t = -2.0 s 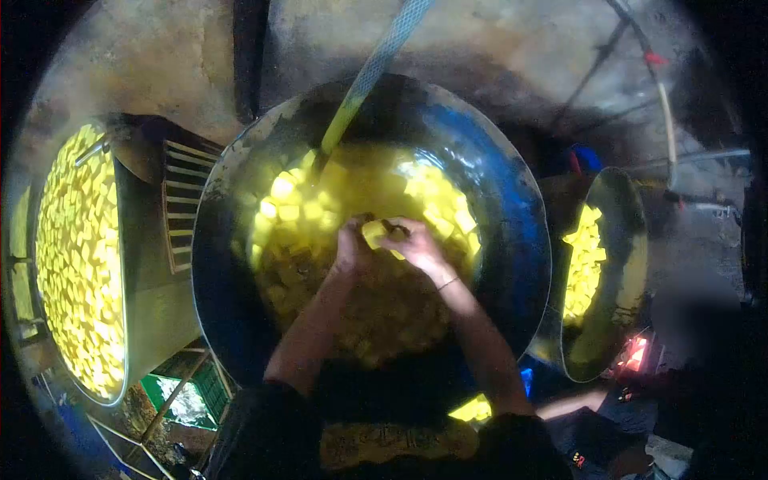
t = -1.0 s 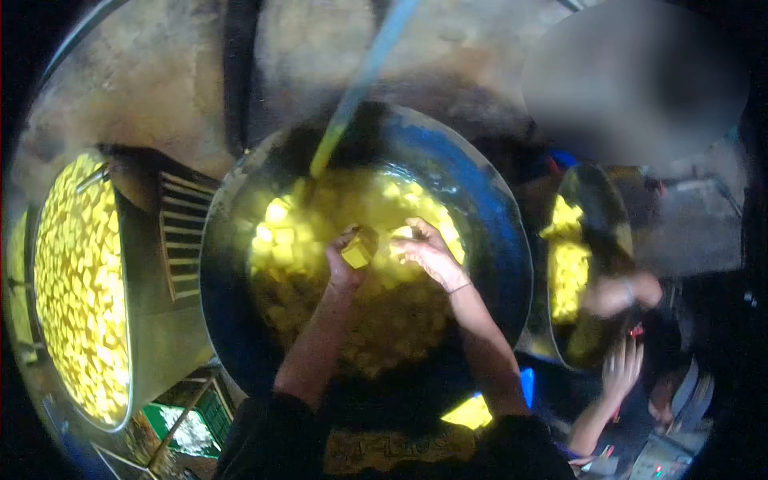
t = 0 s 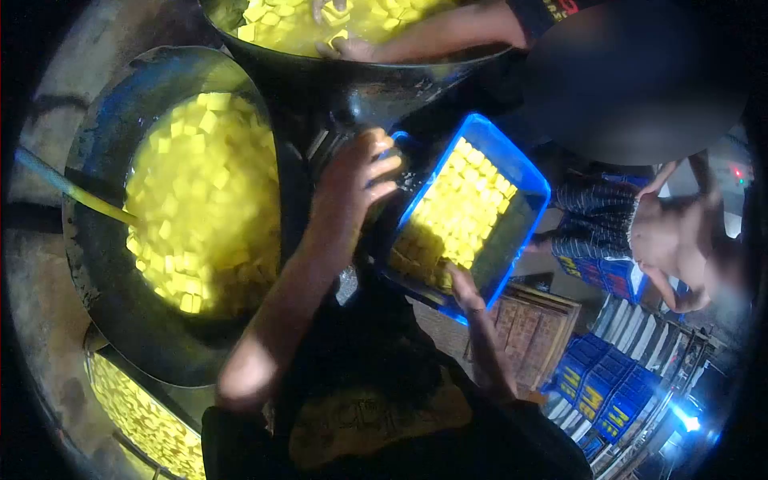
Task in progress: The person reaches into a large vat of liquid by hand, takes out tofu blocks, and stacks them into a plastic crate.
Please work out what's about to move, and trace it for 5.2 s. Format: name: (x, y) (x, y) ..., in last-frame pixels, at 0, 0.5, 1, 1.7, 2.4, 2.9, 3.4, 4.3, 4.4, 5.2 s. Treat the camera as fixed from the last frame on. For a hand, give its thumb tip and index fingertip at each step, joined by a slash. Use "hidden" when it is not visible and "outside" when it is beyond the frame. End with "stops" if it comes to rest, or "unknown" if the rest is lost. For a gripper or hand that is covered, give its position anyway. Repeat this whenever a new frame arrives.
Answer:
handful of yellow tofu blocks: hidden hidden hidden (213, 219) (155, 212) (215, 214) (160, 204) (467, 264) (460, 273) hidden
left hand: (364, 144)/(380, 136) (156, 200)/(159, 180) (250, 242)/(245, 230) (213, 224)/(210, 207) (151, 215)/(152, 199) (193, 221)/(198, 205) (166, 201)/(170, 186) (422, 181)/(430, 192) (417, 185)/(418, 190) (244, 246)/(237, 239)
right hand: (437, 268)/(436, 263) (400, 225)/(408, 218) (243, 222)/(238, 213) (189, 188)/(186, 179) (146, 218)/(141, 201) (165, 237)/(160, 236) (142, 205)/(137, 189) (476, 261)/(467, 251) (462, 263)/(463, 259) (203, 219)/(196, 205)

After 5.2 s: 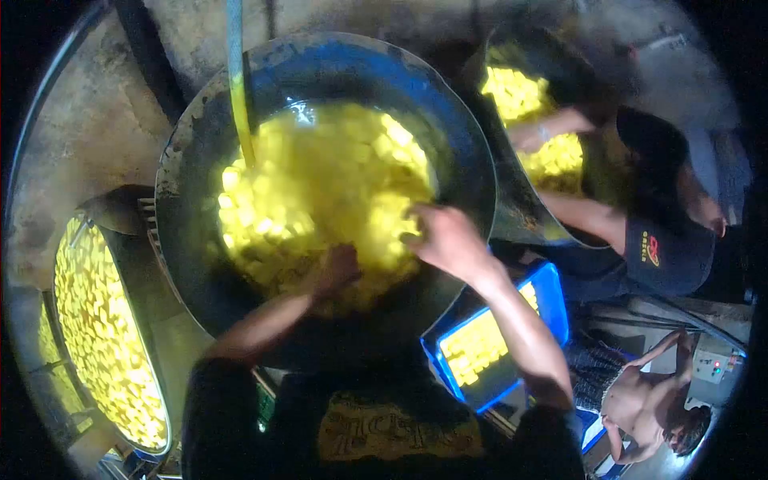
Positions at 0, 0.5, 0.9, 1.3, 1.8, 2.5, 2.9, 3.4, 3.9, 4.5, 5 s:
handful of yellow tofu blocks: hidden hidden hidden (304, 185) (298, 171) (300, 204) (303, 185) (503, 241) (461, 333) hidden hidden
left hand: (358, 264)/(353, 253) (359, 237)/(358, 242) (313, 189)/(310, 175) (306, 189)/(305, 181) (284, 167)/(294, 160) (276, 198)/(287, 185) (283, 169)/(296, 157) (474, 166)/(511, 186) (552, 255)/(544, 248) (368, 232)/(363, 216) (362, 247)/(363, 239)
right hand: (416, 240)/(414, 225) (370, 210)/(368, 210) (303, 139)/(304, 129) (301, 138)/(303, 132) (293, 177)/(297, 161) (298, 144)/(298, 133) (303, 162)/(296, 147) (498, 277)/(499, 212) (464, 328)/(470, 330) (496, 276)/(504, 263) (382, 214)/(385, 213)

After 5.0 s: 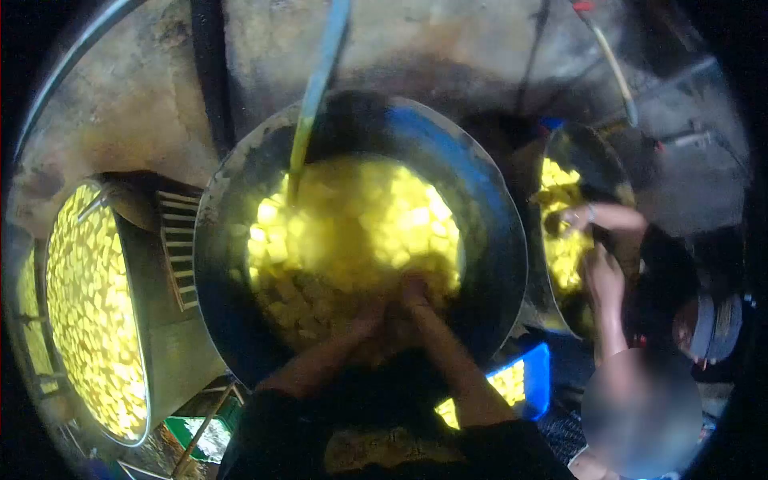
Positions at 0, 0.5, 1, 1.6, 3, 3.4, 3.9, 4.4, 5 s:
handful of yellow tofu blocks: hidden hidden (350, 217) (329, 238) (559, 375) (475, 389) hidden hidden hidden
left hand: (384, 309)/(385, 300) (369, 234)/(374, 224) (335, 212)/(343, 209) (312, 238)/(329, 226) (561, 323)/(561, 318) (538, 365)/(563, 338) (531, 294)/(525, 254) (363, 304)/(359, 295) (393, 243)/(379, 232)
right hand: (406, 278)/(408, 277) (370, 189)/(383, 182) (371, 207)/(367, 202) (326, 230)/(323, 211) (556, 389)/(556, 353) (481, 385)/(478, 387) (447, 387)/(457, 380) (417, 299)/(412, 278) (395, 227)/(393, 211)

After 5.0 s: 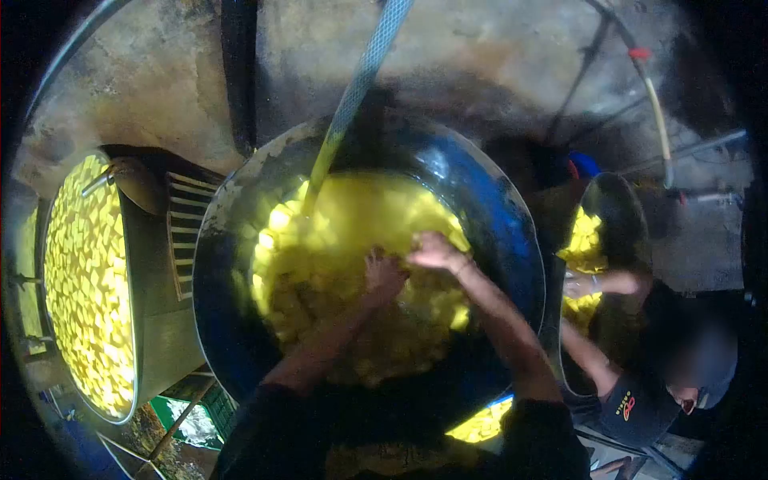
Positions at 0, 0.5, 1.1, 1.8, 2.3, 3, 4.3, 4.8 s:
handful of yellow tofu blocks: hidden (371, 254) (357, 264) (350, 275) (390, 282) (471, 449) hidden hidden
left hand: (408, 273)/(394, 258) (371, 256)/(370, 241) (337, 250)/(354, 244) (328, 264)/(347, 256) (395, 269)/(397, 235) (490, 407)/(513, 378) (361, 343)/(361, 335) (326, 237)/(340, 243)
right hand: (413, 259)/(414, 240) (393, 223)/(395, 210) (340, 265)/(349, 245) (341, 226)/(341, 215) (378, 318)/(373, 257) (481, 449)/(476, 442) (396, 325)/(394, 305) (391, 267)/(389, 258)

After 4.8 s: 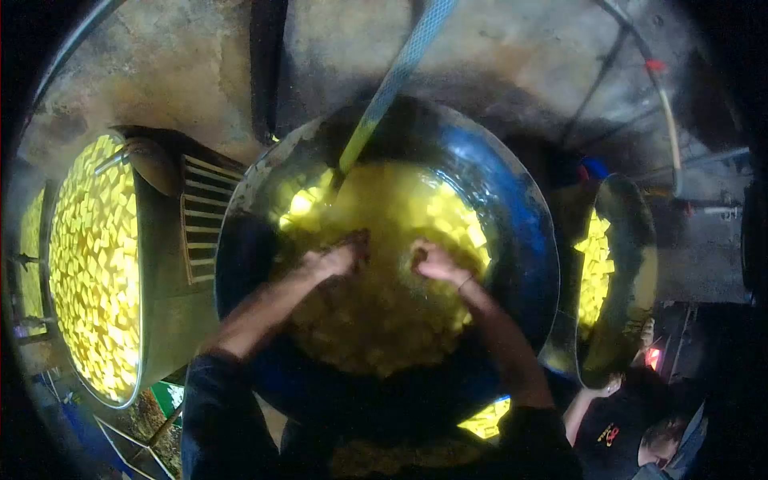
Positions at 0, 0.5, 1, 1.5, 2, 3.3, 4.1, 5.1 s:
handful of yellow tofu blocks: hidden hidden (373, 238) (366, 261) (366, 262) (443, 406) hidden hidden
left hand: (350, 228)/(362, 235) (362, 216)/(366, 204) (359, 216)/(371, 210) (363, 248)/(372, 239) (359, 249)/(373, 245) (526, 411)/(553, 385) (389, 361)/(389, 349) (376, 273)/(381, 266)
right hand: (412, 261)/(409, 252) (384, 206)/(386, 203) (377, 243)/(384, 226) (352, 249)/(341, 228) (362, 245)/(360, 229) (452, 397)/(461, 400) (463, 344)/(466, 322) (392, 229)/(396, 215)

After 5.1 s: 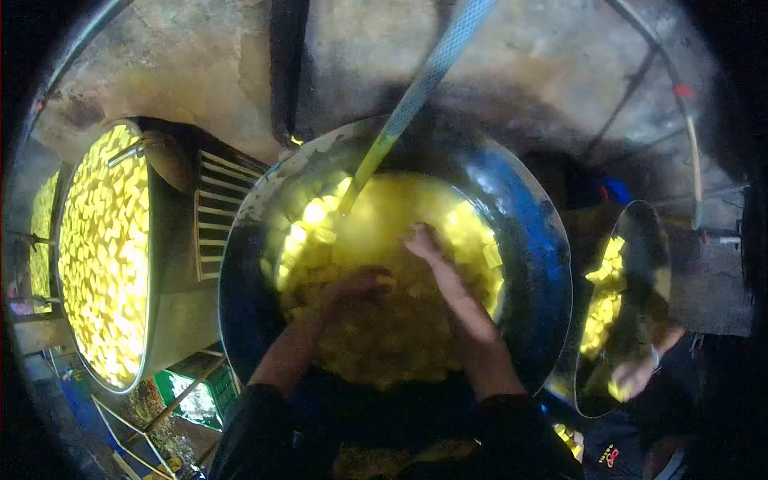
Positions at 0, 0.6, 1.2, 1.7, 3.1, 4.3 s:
handful of yellow tofu blocks: (384, 281) (388, 261) (368, 262) (439, 306) (445, 447) hidden
left hand: (387, 287)/(392, 280) (376, 245)/(388, 239) (361, 242)/(369, 235) (424, 266)/(444, 264) (509, 420)/(536, 392) (421, 286)/(426, 277)
right hand: (406, 241)/(411, 226) (386, 265)/(395, 248) (407, 292)/(406, 278) (435, 338)/(455, 309) (448, 441)/(459, 446) (452, 279)/(453, 275)

